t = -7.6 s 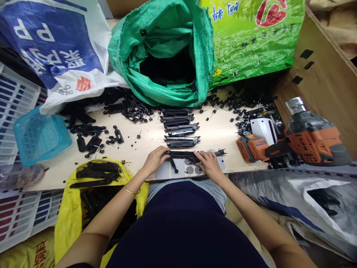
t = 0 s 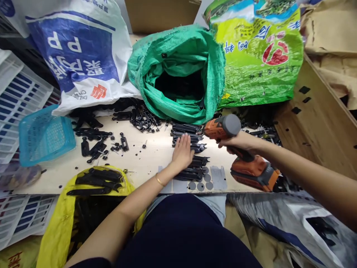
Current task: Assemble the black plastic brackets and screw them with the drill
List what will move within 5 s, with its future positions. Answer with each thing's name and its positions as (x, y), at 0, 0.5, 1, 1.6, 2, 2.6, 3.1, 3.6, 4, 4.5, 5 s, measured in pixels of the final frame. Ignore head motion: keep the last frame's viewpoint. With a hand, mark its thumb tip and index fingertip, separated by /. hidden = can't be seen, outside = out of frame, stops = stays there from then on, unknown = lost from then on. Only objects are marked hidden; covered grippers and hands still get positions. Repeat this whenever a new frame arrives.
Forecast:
orange and black cordless drill: (240, 151) (228, 135) (231, 144) (245, 164) (237, 162) (244, 181) (253, 209) (246, 211) (272, 204) (299, 185) (296, 183)
left hand: (194, 150)/(190, 136) (189, 133)/(188, 124) (189, 133)/(188, 123) (190, 145)/(190, 134) (190, 145)/(192, 135) (193, 157)/(195, 146) (194, 171)/(195, 158) (192, 173)/(196, 161) (200, 182)/(202, 177) stops
right hand: (218, 145)/(215, 140) (208, 135)/(208, 132) (210, 146)/(207, 141) (222, 162)/(216, 154) (216, 161)/(212, 156) (221, 176)/(217, 171) (226, 201)/(218, 190) (220, 203)/(218, 197) (252, 191)/(253, 177) (282, 177)/(282, 169) (277, 193)/(281, 184)

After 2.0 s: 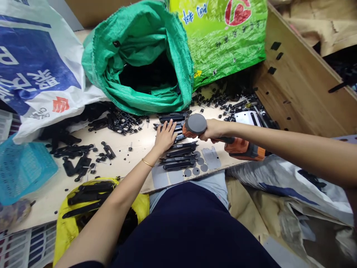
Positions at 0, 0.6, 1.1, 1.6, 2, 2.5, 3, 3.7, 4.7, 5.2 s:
orange and black cordless drill: (220, 138) (231, 154) (242, 179) (238, 183) (261, 170) (286, 143) (283, 142) (280, 136) stops
bunch of black plastic brackets: (180, 164) (180, 164) (180, 164) (180, 164) (180, 164) (180, 164) (180, 164) (178, 164) (177, 165) (172, 162)
left hand: (176, 134)/(176, 123) (182, 145)/(182, 133) (185, 158)/(184, 145) (184, 160)/(186, 148) (194, 167)/(195, 162) (195, 166)/(195, 164) (196, 167)/(197, 163) (174, 160)/(186, 172) (174, 161)/(188, 168) (175, 160)/(187, 168)
right hand: (202, 143)/(198, 138) (210, 155)/(206, 152) (218, 178)/(210, 169) (213, 182)/(211, 177) (240, 161)/(240, 148) (267, 140)/(267, 132) (266, 157)/(270, 147) (191, 164)/(191, 162) (192, 147)/(192, 147) (164, 142)/(165, 141)

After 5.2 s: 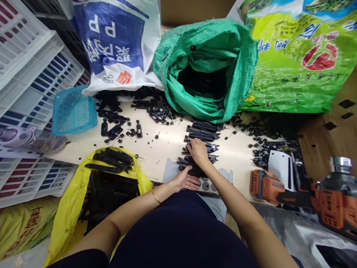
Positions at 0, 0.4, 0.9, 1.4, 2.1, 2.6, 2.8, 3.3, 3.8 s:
bunch of black plastic brackets: (192, 168) (197, 170) (196, 168) (200, 170) (214, 189) stops
slotted black plastic bracket: (205, 147) (205, 147) (205, 147) (205, 147) (208, 146) (193, 149) (194, 164) (191, 165) hidden
left hand: (190, 167)/(199, 180) (191, 167)/(199, 179) (190, 165)/(198, 172) (189, 166)/(199, 173) (198, 162)/(201, 169) (200, 144)/(200, 149) (200, 155)/(201, 163) (199, 178)/(192, 167) unknown
right hand: (188, 146)/(189, 146) (207, 125)/(207, 121) (203, 132)/(206, 124) (211, 131)/(211, 128) (220, 155)/(217, 155) (206, 170)/(202, 164) (197, 183)/(197, 179) (192, 187)/(193, 192) (203, 133)/(203, 128)

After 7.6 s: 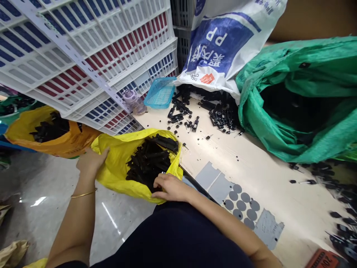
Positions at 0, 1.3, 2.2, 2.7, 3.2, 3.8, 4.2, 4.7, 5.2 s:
yellow woven sack: (139, 164) (141, 156) stops
handful of small black plastic parts: hidden hidden (216, 112) (217, 112) (219, 115) (222, 128) (216, 127) (217, 128) (211, 132)
black plastic channel piece: hidden hidden hidden hidden (294, 135) (273, 143) (265, 154) (256, 167) (256, 167)
black plastic channel piece: hidden hidden hidden hidden (316, 139) (286, 145) (283, 152) (279, 161) (279, 161)
black plastic channel piece: hidden hidden hidden hidden hidden (306, 150) (306, 150) (306, 150) (305, 161)
black plastic channel piece: hidden hidden hidden hidden hidden hidden hidden (308, 122) (298, 153)
left hand: (110, 146)/(96, 147) (217, 100)/(215, 96) (220, 121)/(222, 113) (221, 121)/(222, 113) (222, 122)/(224, 115) (225, 138)/(227, 126) (218, 133)/(221, 124) (217, 135)/(221, 129) (215, 133)/(215, 130)
right hand: (151, 197)/(156, 189) (295, 131)/(294, 129) (290, 123)/(302, 113) (292, 122)/(305, 111) (292, 153)/(290, 140) (268, 164)/(267, 155) (281, 154)/(277, 149) (302, 126)/(306, 120) (273, 169)/(286, 167)

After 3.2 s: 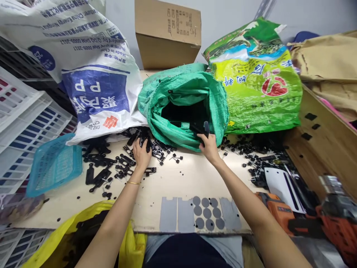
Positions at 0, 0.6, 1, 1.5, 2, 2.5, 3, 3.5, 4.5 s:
handful of small black plastic parts: (143, 143) (151, 153) (145, 157) (147, 157) (145, 164) (161, 171) (176, 184) (189, 200) (191, 196)
black plastic channel piece: (197, 129) (193, 139) (193, 152) (194, 166) (194, 166) (195, 162) (203, 180) (198, 193) (199, 203)
black plastic channel piece: (206, 127) (198, 139) (199, 145) (201, 154) stops
black plastic channel piece: hidden (205, 140) (205, 140) (205, 140) (207, 152) (226, 179) stops
black plastic channel piece: hidden hidden hidden (196, 119) (202, 147) (206, 152) stops
left hand: (149, 147)/(147, 139) (161, 160)/(155, 148) (151, 160)/(148, 151) (152, 163)/(151, 154) (149, 162)/(147, 159) (162, 174)/(161, 167) (176, 186)/(176, 186) (189, 203)/(189, 198) (192, 200)/(193, 195)
right hand: (203, 143)/(197, 135) (199, 158)/(195, 151) (199, 149)/(195, 146) (197, 120)/(197, 115) (202, 162)/(207, 154) (196, 172)/(199, 165) (207, 191)/(208, 184) (199, 200)/(199, 189) (198, 209)/(196, 193)

